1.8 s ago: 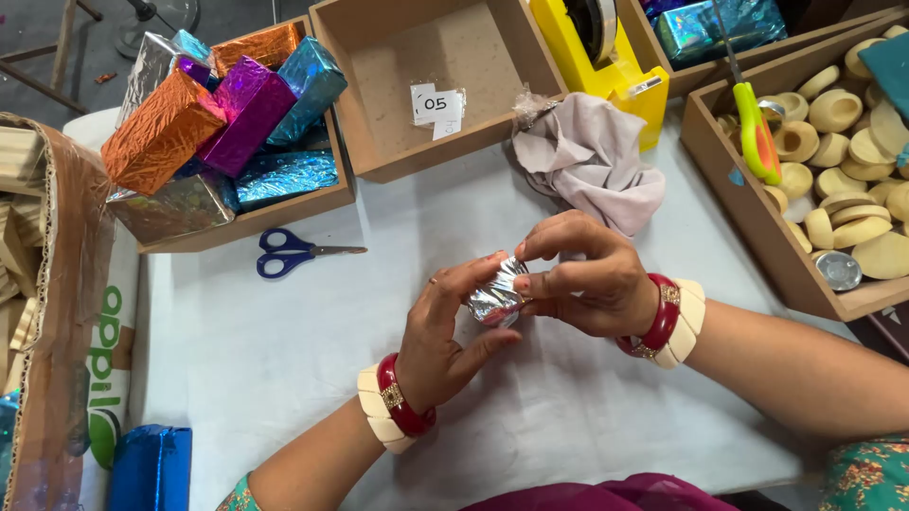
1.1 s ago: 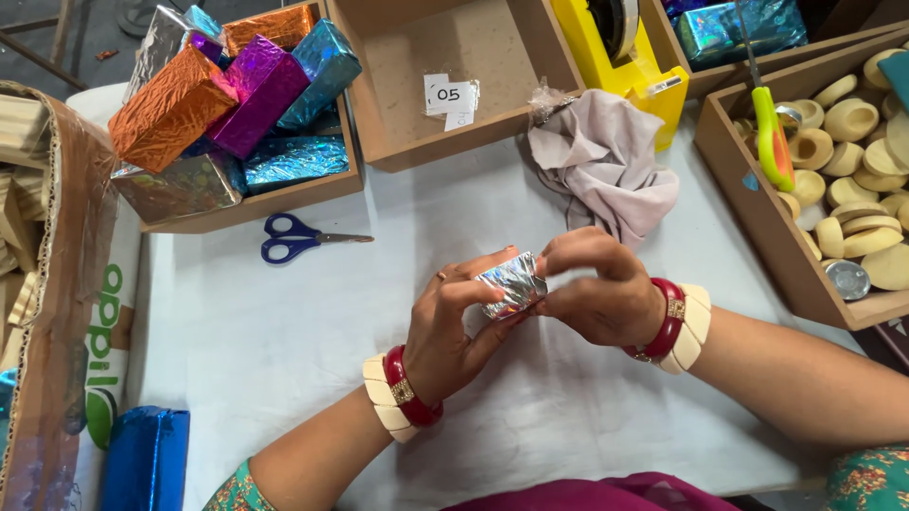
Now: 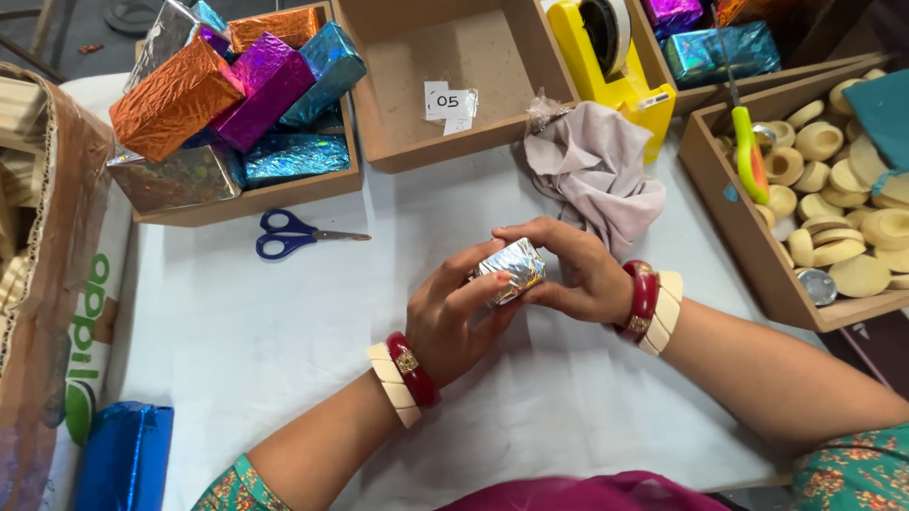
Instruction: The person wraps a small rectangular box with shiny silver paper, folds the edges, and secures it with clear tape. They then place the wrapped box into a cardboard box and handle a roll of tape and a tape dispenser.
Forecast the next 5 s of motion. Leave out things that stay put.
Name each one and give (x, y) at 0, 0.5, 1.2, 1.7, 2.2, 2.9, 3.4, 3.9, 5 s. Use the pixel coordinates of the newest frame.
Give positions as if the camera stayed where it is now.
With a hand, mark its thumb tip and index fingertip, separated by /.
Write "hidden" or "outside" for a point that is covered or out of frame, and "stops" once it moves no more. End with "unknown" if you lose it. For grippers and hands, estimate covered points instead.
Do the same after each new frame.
small box wrapped in shiny silver paper: (511, 270) (481, 260) (482, 259) (477, 253) (475, 258) (472, 254) (486, 256) (484, 259) (481, 265)
left hand: (518, 298)/(499, 275) (483, 268)/(444, 244) (477, 250)/(446, 225) (472, 244)/(438, 222) (476, 257)/(439, 231) (463, 246)/(429, 223) (473, 247)/(443, 223) (473, 253)/(444, 224) (482, 264)/(448, 234)
right hand: (524, 303)/(503, 234) (545, 252)/(544, 197) (685, 48)/(681, 68) (703, 73)/(689, 90) (684, 133)/(671, 138) (511, 259)/(494, 256) (512, 260)/(500, 242) (505, 264)/(493, 254) (499, 257)/(496, 221)

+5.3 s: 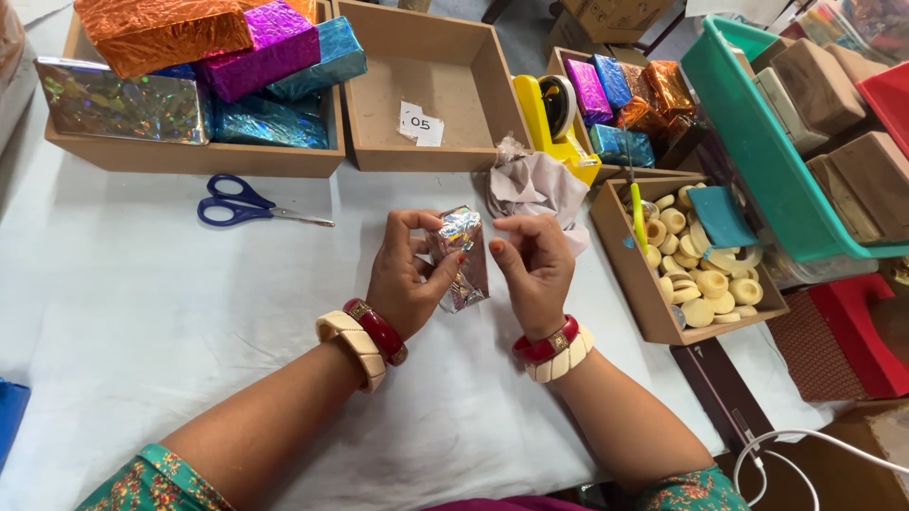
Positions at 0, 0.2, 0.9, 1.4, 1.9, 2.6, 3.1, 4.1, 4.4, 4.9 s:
small box wrapped in shiny silver paper: (462, 255) (462, 255) (454, 245) (459, 254) (466, 257) (473, 253) (457, 279) (459, 262) (451, 264) (442, 269)
left hand: (458, 257)/(433, 227) (458, 257)/(433, 226) (463, 253)/(431, 231) (459, 257)/(428, 233) (468, 265)/(440, 241) (463, 252)/(458, 215) (421, 234)/(435, 235) (442, 311)/(453, 287) (480, 331)/(482, 285) (461, 324)/(459, 290)
right hand: (492, 242)/(500, 225) (482, 261)/(475, 249) (472, 255)/(471, 236) (473, 249)/(468, 225) (482, 241)/(476, 240) (483, 255)/(480, 218) (458, 314)/(472, 214) (507, 246)/(485, 224) (561, 208)/(557, 193) (584, 168)/(583, 174)

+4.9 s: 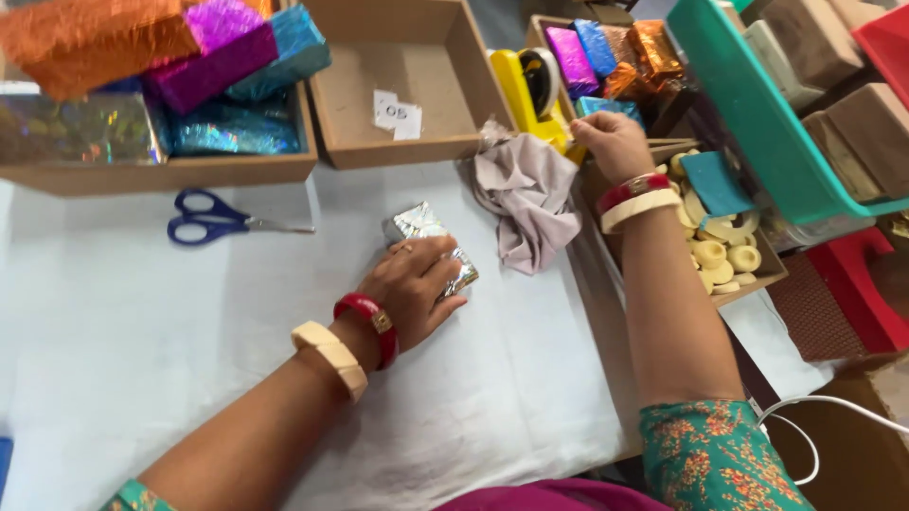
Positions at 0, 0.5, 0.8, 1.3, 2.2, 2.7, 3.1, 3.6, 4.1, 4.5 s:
small box wrapped in shiny silver paper: (435, 247) (430, 244) (431, 242) (428, 242) (435, 242) (434, 241) (433, 239) (433, 244) (447, 264) (447, 264)
left hand: (459, 302)/(454, 268) (458, 297)/(450, 271) (458, 298)/(452, 273) (456, 297)/(446, 274) (457, 299)/(450, 274) (459, 296)/(450, 274) (457, 296)/(451, 272) (460, 301)/(452, 274) (567, 161)/(596, 145) (574, 137)/(562, 132)
right hand: (574, 126)/(574, 133) (601, 112)/(594, 116) (586, 147)/(584, 150) (575, 159)/(578, 166) (590, 147)/(588, 157) (579, 140)/(576, 152) (564, 162)/(564, 170) (603, 158)/(601, 165) (590, 176)/(585, 178) (598, 163)/(595, 169)

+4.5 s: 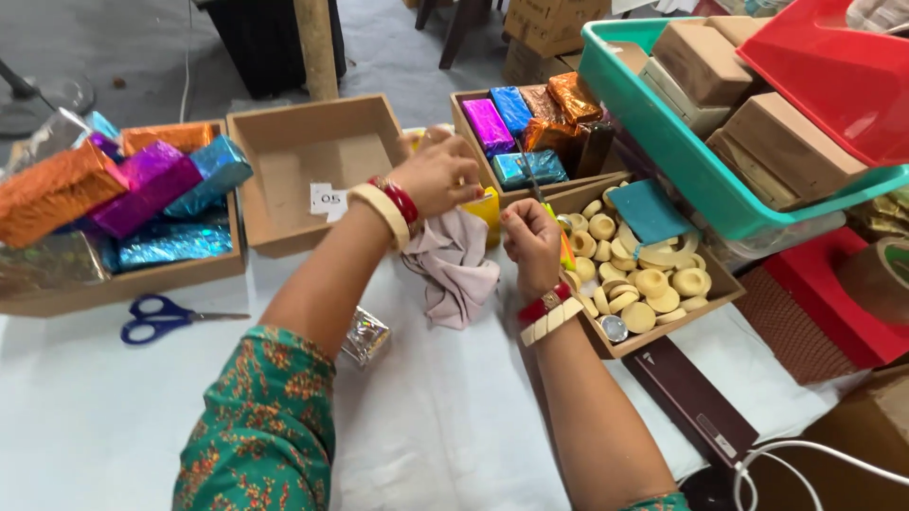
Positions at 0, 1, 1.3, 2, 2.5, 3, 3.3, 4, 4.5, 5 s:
small box wrapped in shiny silver paper: (362, 336) (362, 336) (362, 336) (334, 325) (335, 325) (322, 336) (335, 337) (344, 335) (309, 334) (304, 318)
left hand: (481, 192)/(473, 188) (347, 271)/(341, 269) (319, 331)/(303, 306) (337, 356)/(318, 313) (336, 363)/(332, 332) (327, 377)/(315, 350) (336, 371)/(324, 361) (345, 377)/(326, 348) (234, 342)/(225, 290) (215, 318)/(258, 263)
right hand: (508, 213)/(508, 219) (424, 260)/(404, 258) (377, 313)/(392, 312) (343, 340)/(359, 322) (348, 326)/(369, 319) (363, 321)/(371, 325) (359, 320)/(368, 315) (371, 318)/(377, 323) (345, 327)/(342, 285) (363, 263)/(331, 241)

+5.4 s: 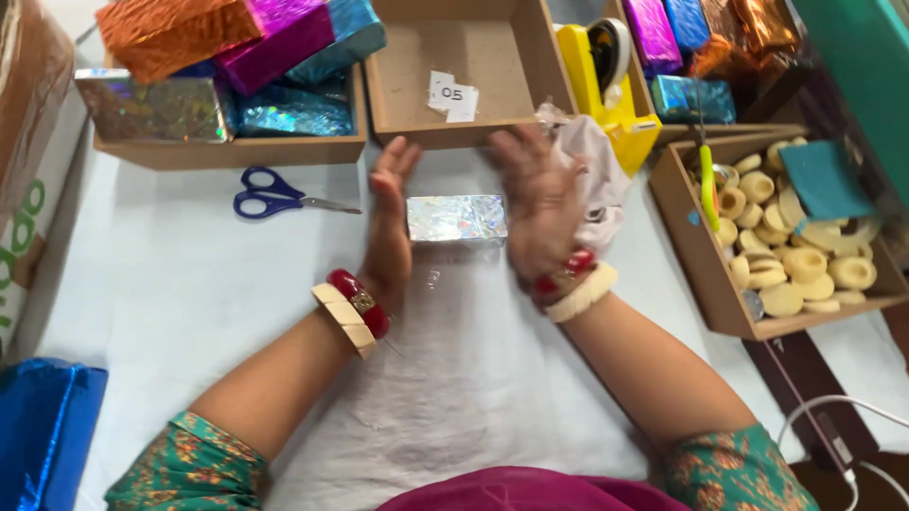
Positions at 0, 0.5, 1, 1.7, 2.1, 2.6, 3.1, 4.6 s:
small box wrapped in shiny silver paper: (456, 221) (470, 222) (460, 231) (453, 236) (382, 151) (316, 96) (316, 96) (298, 90)
left hand: (379, 191)/(410, 146) (388, 173)/(420, 127) (440, 265)/(427, 185) (434, 278)/(422, 200) (375, 191)/(348, 133) (353, 174)/(257, 83) (290, 113)/(206, 71) (303, 113)/(263, 80)
right hand: (582, 165)/(513, 131) (569, 157)/(494, 124) (500, 257)/(478, 183) (471, 278)/(470, 187) (496, 241)/(490, 177) (494, 240)/(488, 177) (489, 244)/(489, 181) (486, 247)/(483, 189)

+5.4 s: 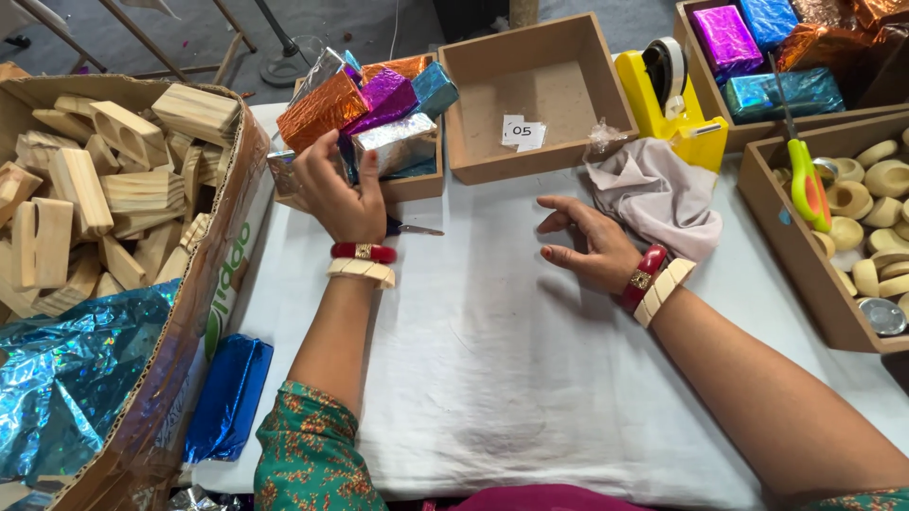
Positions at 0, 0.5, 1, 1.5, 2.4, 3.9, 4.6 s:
roll of clear tape: outside outside outside (613, 211) (437, 215) (425, 215) (425, 214)
small teal cloth: outside outside outside outside (596, 215) outside outside
left hand: (374, 149)/(336, 135) (535, 306)/(499, 303) (585, 295)/(546, 293) (559, 304)/(525, 299) (476, 192)/(475, 192) (452, 187)/(488, 191) (459, 193)/(487, 193)
right hand: (545, 253)/(543, 200) (567, 237)/(556, 230) (798, 107)/(794, 94) outside (664, 156)/(677, 159) (606, 121)/(608, 112) (608, 104)/(610, 100)

